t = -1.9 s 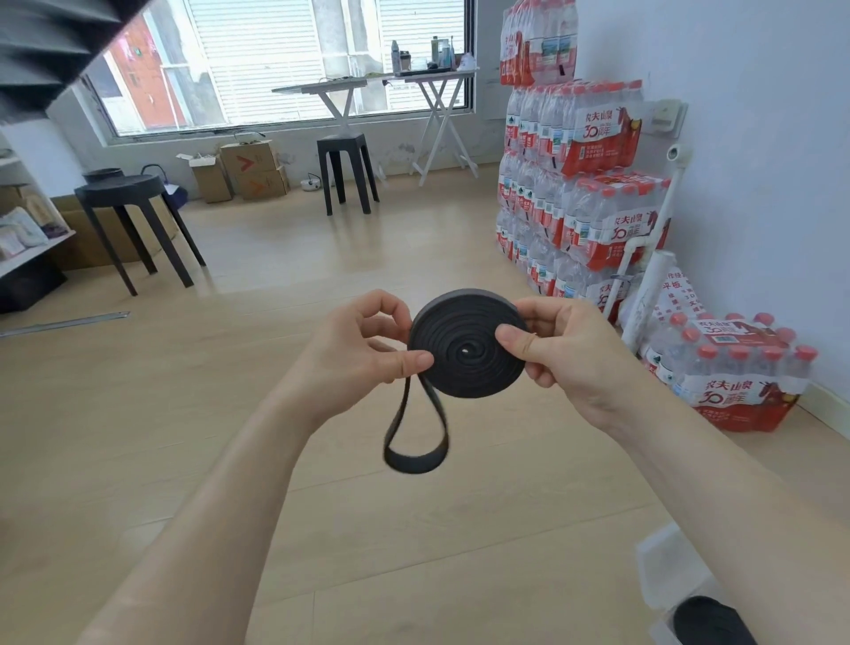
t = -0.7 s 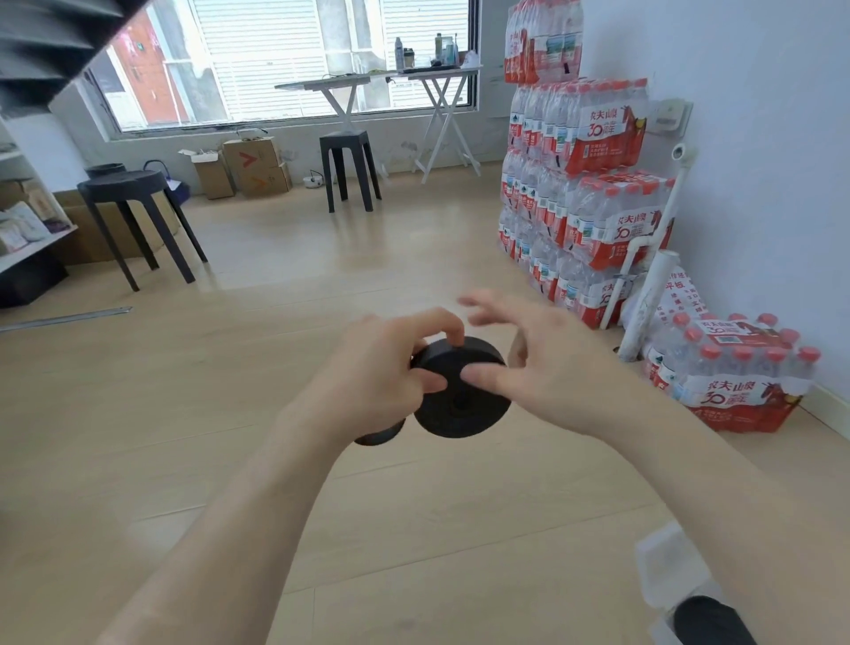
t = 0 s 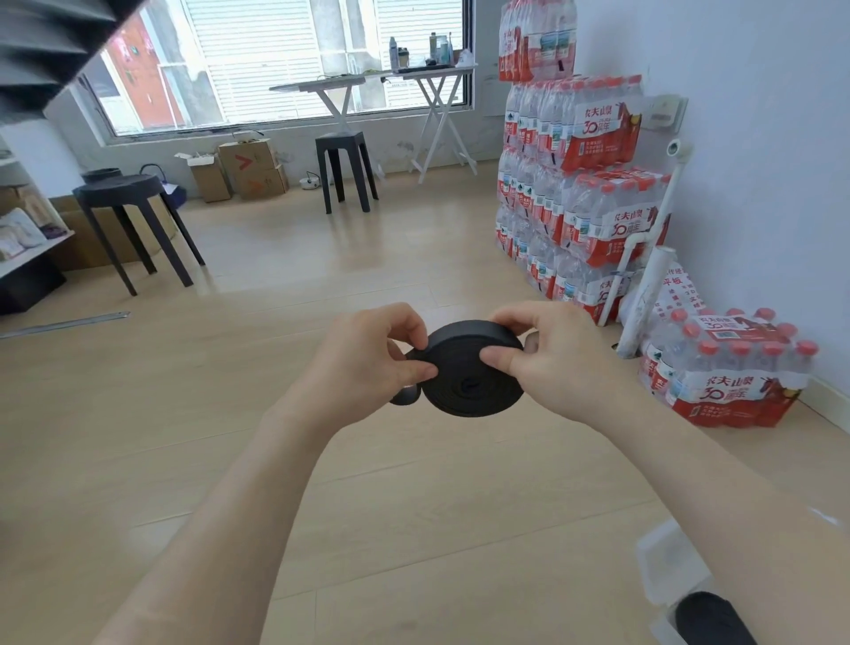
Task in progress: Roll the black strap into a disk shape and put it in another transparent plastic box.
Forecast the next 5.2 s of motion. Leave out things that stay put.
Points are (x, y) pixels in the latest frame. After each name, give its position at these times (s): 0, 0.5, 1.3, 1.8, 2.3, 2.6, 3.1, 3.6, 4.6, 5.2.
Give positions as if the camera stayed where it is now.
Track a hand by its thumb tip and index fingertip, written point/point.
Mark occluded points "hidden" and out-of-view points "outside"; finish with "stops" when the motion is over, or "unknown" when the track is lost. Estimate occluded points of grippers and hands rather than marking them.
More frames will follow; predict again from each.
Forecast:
black coiled strap: (469, 370) (476, 358) (486, 325) (479, 310) (461, 377) (459, 401) (465, 403) (682, 430) (743, 622) (704, 616)
left hand: (434, 370)/(421, 351) (434, 363)/(415, 342) (424, 308)/(432, 304) (455, 318)/(430, 271) (435, 368)/(463, 311) (439, 385)/(464, 336) (447, 377)/(458, 330) (656, 390)/(686, 330) outside outside/(713, 615)
right hand: (482, 349)/(479, 344) (495, 328)/(494, 313) (521, 301)/(514, 293) (514, 309)/(508, 305) (479, 335)/(478, 294) (464, 369)/(463, 342) (470, 361)/(462, 334) (694, 369)/(698, 344) (765, 598)/(768, 593) (734, 596)/(735, 601)

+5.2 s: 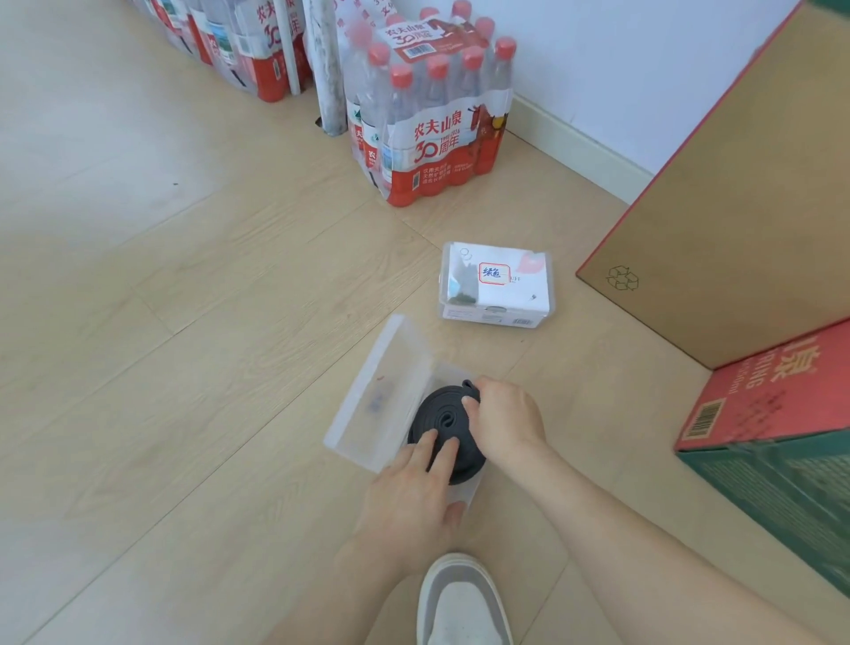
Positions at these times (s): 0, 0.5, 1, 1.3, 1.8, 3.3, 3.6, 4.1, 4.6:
black coiled strap: (448, 430) (465, 432) hidden hidden hidden hidden hidden hidden hidden
transparent plastic box with hinged lid: (412, 412) (405, 405) (454, 408) (450, 415) (424, 425) (402, 497) (402, 498) (411, 499) (409, 499)
left hand: (463, 491)/(454, 427) (436, 447)/(447, 399) (493, 468)/(450, 421) (460, 496)/(448, 452) (411, 501)/(411, 441) (409, 522)/(368, 458) (403, 555)/(366, 471) (400, 559)/(375, 468) (398, 548)/(384, 455)
right hand: (472, 390)/(475, 389) (473, 392)/(478, 383) (494, 400)/(478, 400) (495, 417)/(477, 409) (464, 428)/(479, 427) (413, 469)/(419, 436) (414, 467)/(417, 433) (410, 474)/(422, 445) (446, 458)/(445, 446)

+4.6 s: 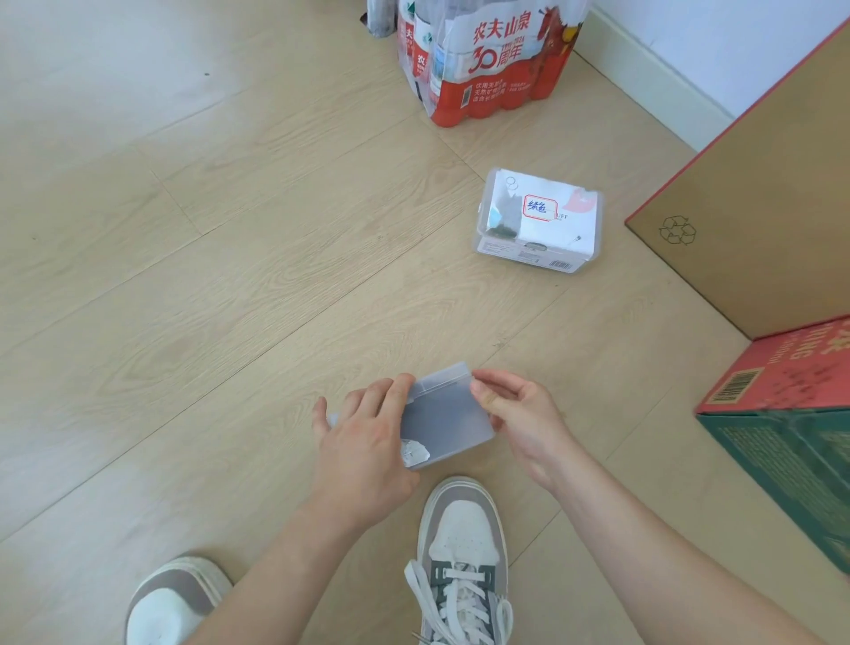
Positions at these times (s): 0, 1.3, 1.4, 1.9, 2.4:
transparent plastic box with hinged lid: (425, 420) (407, 426) (404, 425) (510, 262) (574, 184)
left hand: (412, 461)/(407, 374) (380, 398)/(352, 359) (336, 380)/(346, 394) (439, 239)/(449, 222) (516, 179)/(506, 166)
right hand: (468, 385)/(466, 375) (441, 467)/(445, 375) (434, 434)/(441, 380) (569, 284)/(588, 261) (629, 207)/(646, 179)

